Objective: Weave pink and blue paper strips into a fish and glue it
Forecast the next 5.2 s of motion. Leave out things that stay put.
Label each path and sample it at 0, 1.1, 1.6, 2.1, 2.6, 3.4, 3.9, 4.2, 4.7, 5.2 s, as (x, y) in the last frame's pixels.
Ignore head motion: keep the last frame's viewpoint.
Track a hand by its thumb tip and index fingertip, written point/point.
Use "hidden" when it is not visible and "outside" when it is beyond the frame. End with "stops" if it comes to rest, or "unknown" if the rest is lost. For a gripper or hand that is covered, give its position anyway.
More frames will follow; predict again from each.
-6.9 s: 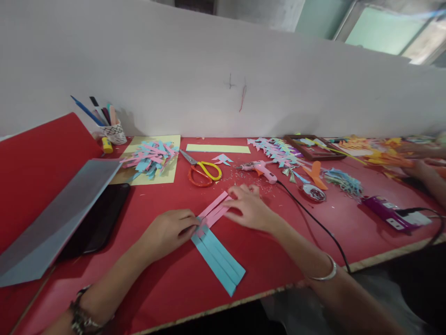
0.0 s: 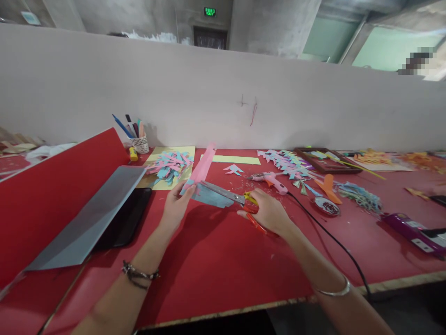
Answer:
woven pink and blue paper fish: (194, 187) (196, 187) (196, 188) (195, 189) (180, 184) (182, 182) (186, 183) stops
left hand: (198, 185)/(195, 185) (200, 185)/(198, 186) (200, 185)/(199, 186) (201, 186)/(199, 186) (185, 180)/(180, 185) (191, 183)/(186, 184) unknown
right hand: (238, 210)/(245, 202) (234, 214)/(247, 212) (234, 215)/(249, 212) (234, 214)/(253, 213) (240, 202)/(259, 207) (234, 209)/(242, 204) (232, 214)/(238, 204) (231, 217)/(237, 206) (230, 217)/(235, 204) (228, 217)/(235, 209)

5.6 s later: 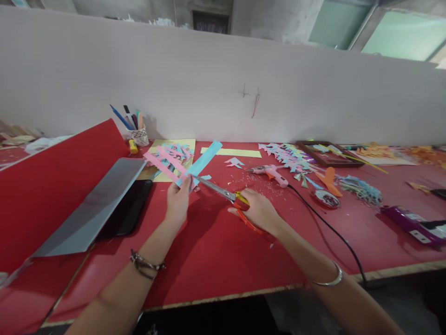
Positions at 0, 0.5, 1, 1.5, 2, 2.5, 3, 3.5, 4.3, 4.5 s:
woven pink and blue paper fish: (187, 178) (187, 178) (187, 177) (174, 172) (155, 163) (169, 164) (220, 201) (225, 192) (234, 185) (238, 178)
scissors with red and yellow handles: (233, 197) (233, 199) (234, 198) (245, 188) (239, 194) (236, 196) (233, 189) stops
short blue paper strip offcut: (205, 178) (206, 180) (207, 180) (201, 184) (194, 188) stops
left hand: (194, 174)/(192, 179) (194, 173)/(191, 179) (194, 174)/(191, 179) (182, 171)/(177, 176) (163, 164)/(161, 166) (176, 164)/(170, 165) (222, 200)/(221, 202) (179, 189)/(196, 188) (188, 181)/(188, 186) (179, 154)/(180, 157)
right hand: (228, 208)/(237, 204) (230, 209)/(241, 208) (231, 209)/(244, 209) (238, 195)/(254, 201) (238, 204)/(248, 203) (241, 203)/(243, 199) (233, 211)/(233, 214) (237, 200)/(236, 208) (242, 191)/(241, 197) (246, 186)/(243, 195)

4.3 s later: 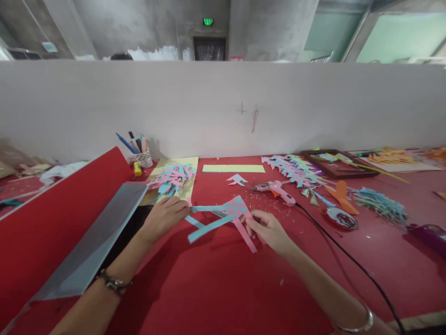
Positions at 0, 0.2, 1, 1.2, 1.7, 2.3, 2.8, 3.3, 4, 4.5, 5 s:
woven pink and blue paper fish: (235, 210) (238, 203) (240, 202) (241, 202) (240, 202) (240, 203) (244, 198) (231, 209) (224, 232) (210, 224) (193, 205)
scissors with red and yellow handles: (229, 220) (229, 220) (229, 220) (229, 220) (229, 220) (229, 220) (229, 220) (229, 220) (229, 220) (229, 220) (240, 220)
left hand: (187, 207)/(188, 210) (178, 179)/(180, 181) (178, 197)/(179, 199) (183, 217)/(187, 211) (181, 221)/(187, 220) (169, 181)/(170, 179) (190, 210)/(216, 205) (227, 216)/(227, 220) (203, 215)/(210, 220) (215, 223)/(210, 226) (198, 203)/(192, 204)
right hand: (242, 219)/(243, 224) (246, 213)/(245, 221) (250, 213)/(247, 221) (251, 212)/(247, 219) (250, 212)/(247, 220) (250, 213)/(247, 221) (251, 211)/(247, 216) (235, 225)/(228, 231) (236, 233)/(238, 247) (245, 223)/(242, 223) (251, 233)/(247, 220)

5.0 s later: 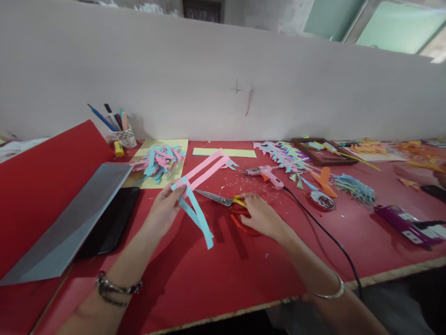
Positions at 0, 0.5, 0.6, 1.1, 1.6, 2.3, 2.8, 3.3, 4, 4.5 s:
woven pink and blue paper fish: (183, 187) (175, 186) (171, 185) (180, 188) (181, 187) (182, 188) (183, 188) (183, 189) (184, 192) (192, 216)
left hand: (189, 185)/(182, 186) (181, 183)/(176, 185) (178, 181)/(173, 183) (188, 187)/(183, 187) (186, 187)/(184, 191) (187, 188)/(184, 189) (189, 189)/(187, 189) (191, 188)/(186, 190) (192, 191)/(189, 193) (182, 184)/(189, 185)
right hand: (241, 215)/(238, 202) (241, 213)/(239, 204) (241, 207)/(242, 199) (229, 215)/(232, 204) (230, 213)/(234, 202) (231, 211)/(236, 201) (229, 214)/(233, 203) (228, 212)/(233, 204) (228, 210)/(241, 207) (229, 207)/(238, 198)

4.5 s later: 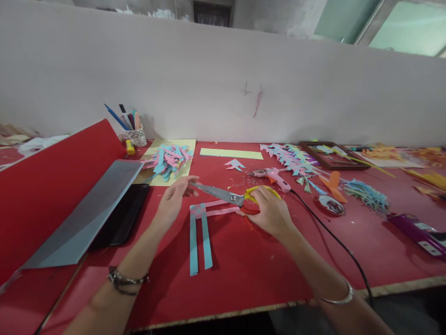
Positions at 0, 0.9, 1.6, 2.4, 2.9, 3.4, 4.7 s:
woven pink and blue paper fish: (199, 214) (199, 214) (199, 214) (195, 202) (190, 208) (223, 225) hidden
scissors with red and yellow handles: (238, 200) (235, 202) (237, 197) (249, 189) (260, 187) (247, 198) (247, 199)
left hand: (192, 182)/(198, 183) (186, 182)/(186, 184) (183, 169)/(185, 172) (199, 198)/(195, 203) (197, 207)/(204, 184) (229, 225)/(234, 208) unknown
right hand: (236, 207)/(244, 198) (238, 211)/(243, 201) (241, 208)/(245, 198) (243, 196)/(255, 198) (244, 199)/(253, 202) (231, 226)/(240, 217) (238, 218)/(254, 211)

